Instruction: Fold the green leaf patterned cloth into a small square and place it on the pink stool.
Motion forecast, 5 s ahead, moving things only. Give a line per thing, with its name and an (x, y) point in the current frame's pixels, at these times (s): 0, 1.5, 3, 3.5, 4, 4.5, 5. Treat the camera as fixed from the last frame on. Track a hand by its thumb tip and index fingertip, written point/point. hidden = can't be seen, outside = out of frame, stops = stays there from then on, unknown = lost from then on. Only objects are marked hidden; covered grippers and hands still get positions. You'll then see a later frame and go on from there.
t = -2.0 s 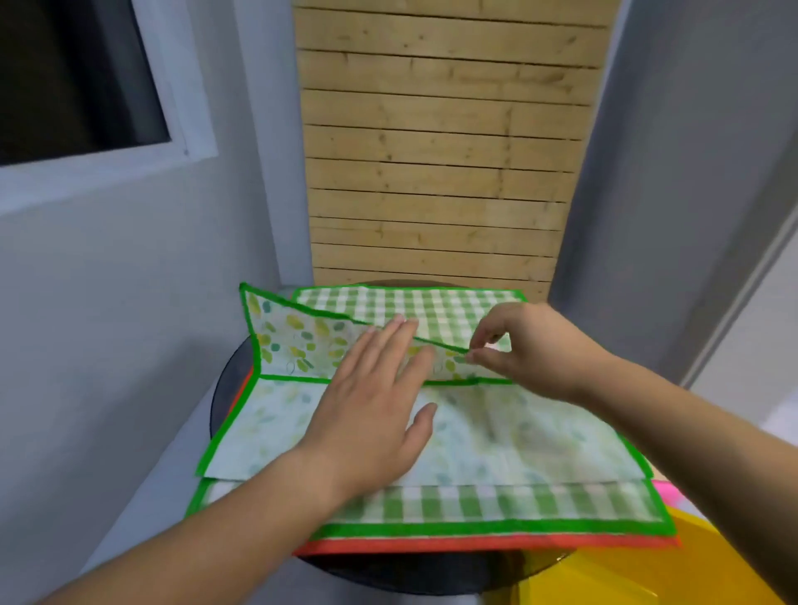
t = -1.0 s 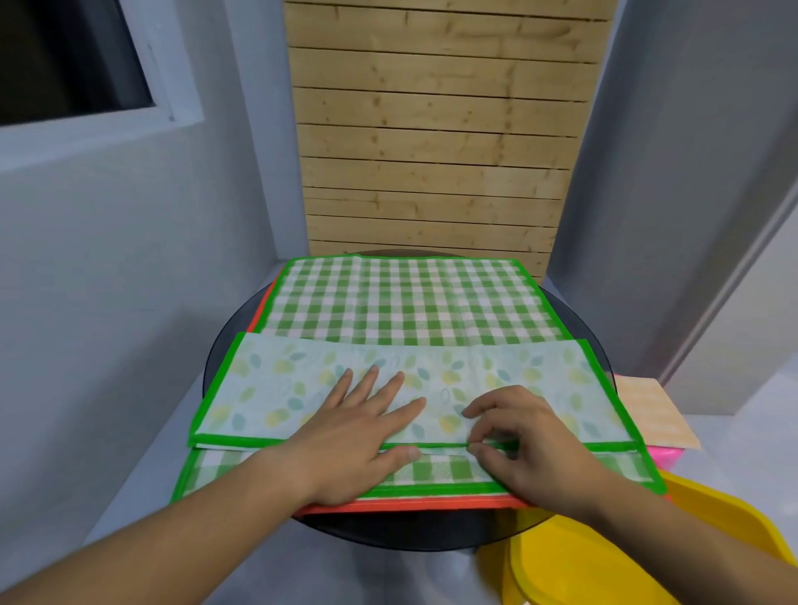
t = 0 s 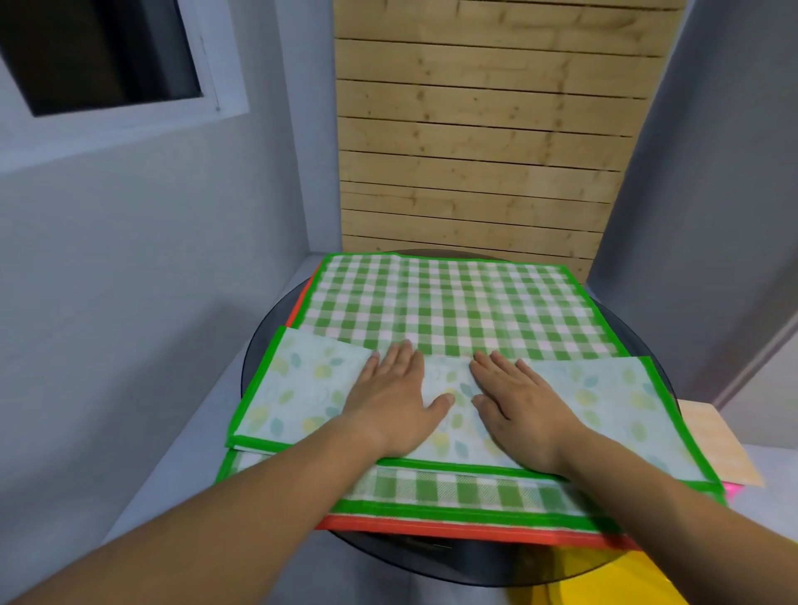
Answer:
green leaf patterned cloth: (459, 409) (457, 411) (468, 398) (471, 406) (470, 406) (475, 386) (473, 350)
left hand: (445, 390)/(417, 344) (425, 368)/(425, 348) (469, 511)/(476, 433) (470, 515)/(477, 435) (468, 507)/(475, 436) (377, 330)/(433, 367) (423, 381)/(430, 372)
right hand: (477, 390)/(472, 352) (575, 381)/(588, 372) (508, 563)/(514, 534) outside/(523, 575) outside/(527, 574) (535, 389)/(525, 393) (530, 329)/(535, 328)

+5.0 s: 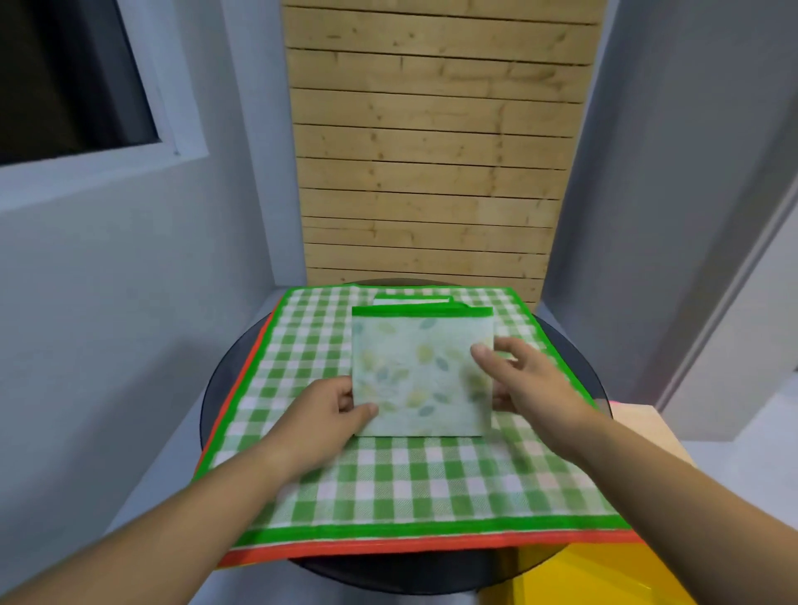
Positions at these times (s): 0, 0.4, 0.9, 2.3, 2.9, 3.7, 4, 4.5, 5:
green leaf patterned cloth: (421, 372) (431, 391) (421, 393) (424, 393) (421, 390) (438, 363) (431, 363) (434, 378) (435, 377)
left hand: (378, 405)/(385, 396) (391, 427)/(366, 375) (408, 445)/(405, 397) (413, 475)/(402, 405) (414, 477)/(403, 395) (387, 387)/(395, 386) (392, 390)/(388, 370) (415, 399)/(392, 375) (429, 405)/(407, 369)
right hand: (466, 349)/(477, 348) (473, 419)/(485, 368) (452, 441)/(462, 400) (461, 480)/(461, 446) (467, 441)/(463, 443) (485, 335)/(489, 330) (474, 390)/(484, 357) (459, 406)/(474, 383) (448, 404)/(473, 383)

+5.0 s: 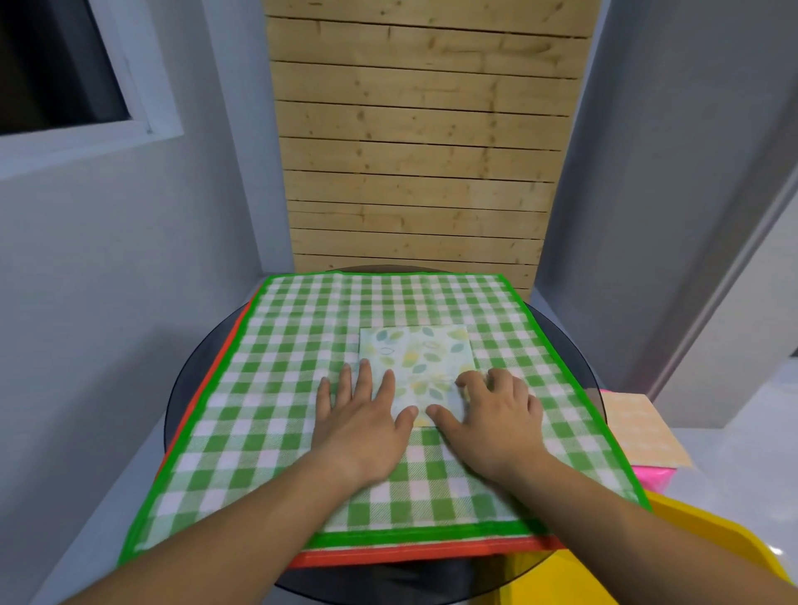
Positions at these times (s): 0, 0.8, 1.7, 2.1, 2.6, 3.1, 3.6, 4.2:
green leaf patterned cloth: (418, 371) (425, 374) (422, 377) (423, 376) (467, 380) (752, 440) (725, 468) (629, 418)
left hand: (411, 401)/(389, 363) (398, 358)/(394, 322) (408, 358)/(375, 321) (368, 368)/(363, 366) (414, 374)/(407, 363) (669, 432)/(677, 410) (698, 473)/(674, 442) (610, 428)/(596, 408)
right hand: (431, 400)/(458, 377) (459, 349)/(450, 326) (444, 354)/(463, 321) (473, 357)/(485, 364) (525, 375)/(531, 348) outside (786, 474)/(779, 468) (676, 417)/(676, 407)

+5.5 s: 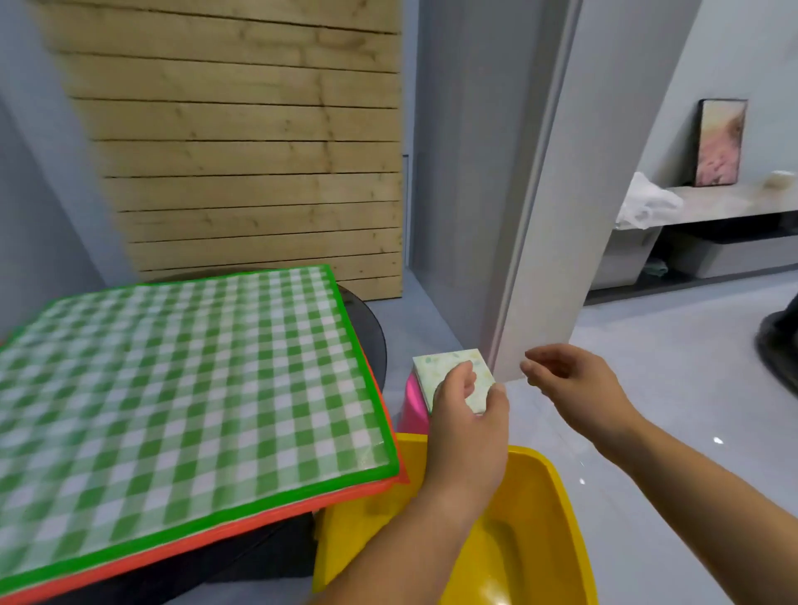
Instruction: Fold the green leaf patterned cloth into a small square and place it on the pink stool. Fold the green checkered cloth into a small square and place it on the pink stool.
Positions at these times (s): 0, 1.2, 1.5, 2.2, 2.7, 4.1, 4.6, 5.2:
green checkered cloth: (193, 380) (193, 380) (193, 380) (216, 362) (239, 350) (236, 342) (234, 340) (234, 378)
left hand: (494, 381)/(473, 356) (55, 590)/(98, 520) (59, 585)/(92, 528) (21, 507)/(37, 498) (72, 308)/(60, 319) (120, 386)/(120, 384) (119, 408)/(118, 413) (107, 454)/(125, 435)
right hand: (525, 360)/(524, 354) (141, 565)/(148, 509) (140, 558)/(147, 523) (125, 463)/(130, 471) (146, 296)/(166, 297) (179, 396)/(191, 388) (194, 389)/(195, 396) (168, 462)/(174, 441)

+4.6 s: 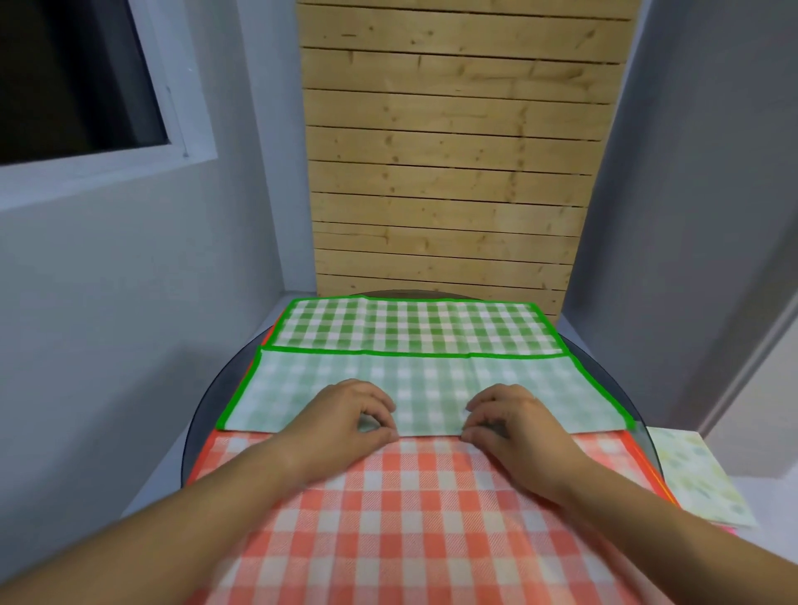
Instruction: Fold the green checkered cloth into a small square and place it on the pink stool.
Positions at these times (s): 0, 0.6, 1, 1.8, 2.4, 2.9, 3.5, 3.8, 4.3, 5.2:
green checkered cloth: (421, 362) (427, 415) (426, 413) (428, 420) (426, 424) (425, 411) (424, 410) (416, 409) (408, 412) (463, 464)
left hand: (399, 432)/(398, 437) (419, 490)/(414, 467) (401, 458)/(397, 407) (464, 513)/(438, 448) (251, 520)/(262, 447) (452, 486)/(450, 430) (447, 447)/(434, 405) (438, 440)/(423, 392) (435, 440)/(415, 383) (440, 535)/(449, 474)
right hand: (464, 430)/(462, 438) (483, 521)/(470, 491) (474, 517)/(466, 446) (472, 509)/(463, 442) (472, 518)/(466, 449) (470, 516)/(466, 443) (571, 448)/(565, 425) (482, 354)/(483, 347) (440, 328)/(454, 320) (510, 466)/(512, 472)

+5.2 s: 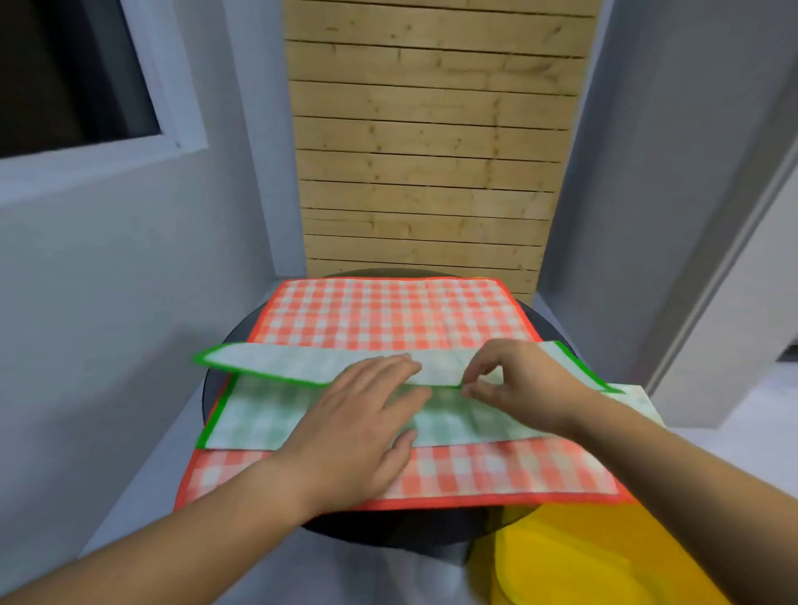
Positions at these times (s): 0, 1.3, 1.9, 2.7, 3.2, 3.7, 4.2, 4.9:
green checkered cloth: (430, 393) (409, 401) (413, 404) (403, 403) (413, 407) (417, 408) (408, 402) (410, 397)
left hand: (409, 432)/(417, 394) (402, 427)/(417, 410) (405, 383)/(390, 349) (377, 371)/(375, 338) (404, 389)/(393, 352) (407, 390)/(397, 353) (391, 366)/(386, 363) (387, 378)/(362, 367)
right hand: (463, 389)/(464, 392) (419, 384)/(418, 350) (423, 386)/(420, 353) (420, 387)/(417, 353) (452, 381)/(457, 351) (501, 373)/(520, 363) (448, 403)/(451, 395) (434, 413)/(435, 421)

